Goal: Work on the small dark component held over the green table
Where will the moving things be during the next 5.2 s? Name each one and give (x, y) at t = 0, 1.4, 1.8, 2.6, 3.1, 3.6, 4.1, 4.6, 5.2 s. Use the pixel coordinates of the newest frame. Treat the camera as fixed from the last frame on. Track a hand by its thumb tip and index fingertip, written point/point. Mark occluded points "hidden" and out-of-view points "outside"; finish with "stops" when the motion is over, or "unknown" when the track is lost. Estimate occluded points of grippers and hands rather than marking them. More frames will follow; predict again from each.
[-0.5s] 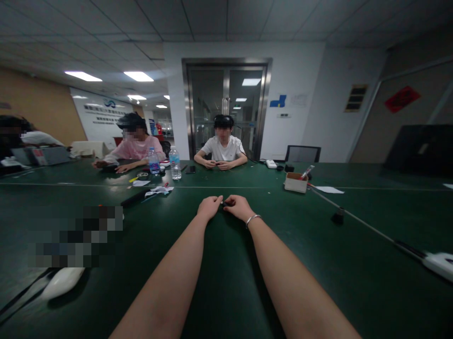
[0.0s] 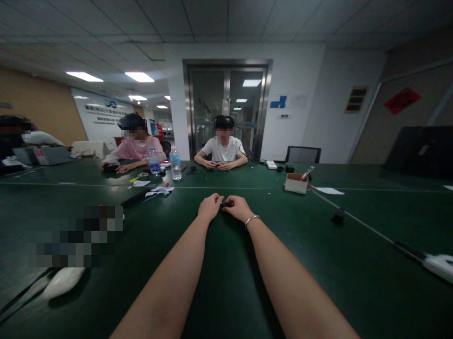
small black component: (224, 204) (196, 200) (150, 203) (138, 207) stops
small black component: (338, 219) hidden (334, 222) (233, 201) stops
left hand: (223, 197)/(221, 203) (199, 191)/(198, 196) (155, 192)/(153, 198) (144, 189)/(136, 191) (194, 194)/(188, 191) (228, 200)/(227, 199) stops

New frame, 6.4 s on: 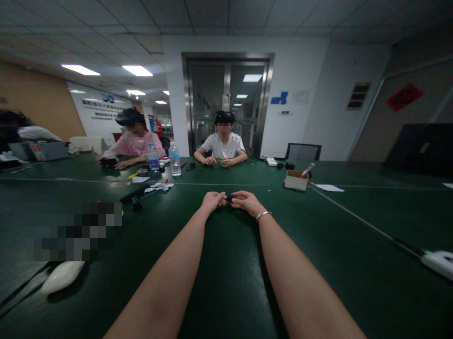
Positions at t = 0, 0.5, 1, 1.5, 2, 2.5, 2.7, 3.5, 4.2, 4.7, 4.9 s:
right hand: (231, 201)/(233, 195) (230, 201)/(233, 195) (232, 196)/(233, 196) (231, 198)/(232, 195) (231, 198)/(232, 196) (232, 198)/(232, 195) (231, 198)/(232, 196) (233, 196)/(234, 185) (233, 197)/(233, 188) (234, 197)/(232, 194) (235, 200)/(233, 194)

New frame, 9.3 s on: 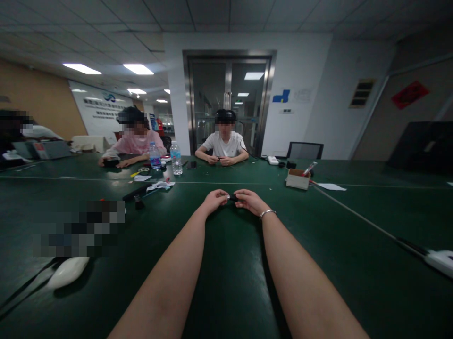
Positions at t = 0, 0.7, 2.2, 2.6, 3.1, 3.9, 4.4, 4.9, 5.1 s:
small black component: (233, 198) (232, 198) (231, 198) (230, 198) (225, 197) (224, 198) stops
left hand: (229, 197)/(229, 196) (229, 195)/(230, 195) (228, 193)/(227, 196) (228, 193)/(228, 194) (227, 190)/(223, 197) stops
right hand: (235, 196)/(235, 193) (236, 196)/(235, 193) (232, 200)/(230, 194) (230, 200)/(229, 196) (225, 203)/(225, 197) (223, 204)/(224, 197) (223, 204)/(225, 199) stops

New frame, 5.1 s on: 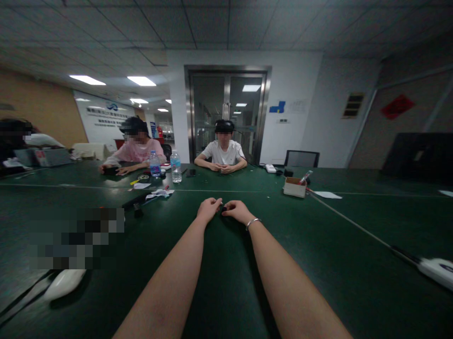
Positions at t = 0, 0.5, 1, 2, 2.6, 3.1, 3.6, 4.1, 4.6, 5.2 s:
small black component: (138, 213) (138, 213) (138, 213) (138, 213) (142, 210) (211, 203) (226, 206) (221, 203) (227, 205) (226, 205)
small black component: (224, 209) (227, 210) (228, 208) (254, 207) (287, 213) (328, 219) stops
left hand: (221, 199)/(220, 206) (224, 198)/(225, 194) (227, 203)/(231, 201) (194, 202)/(193, 192) (145, 209)/(144, 208) (215, 206)/(216, 203) (226, 207)/(227, 204) (221, 203)/(221, 201) (226, 206)/(224, 202) (225, 202)/(224, 205)
right hand: (222, 215)/(224, 210) (225, 213)/(228, 210) (225, 212)/(229, 211) (251, 209)/(253, 207) unknown

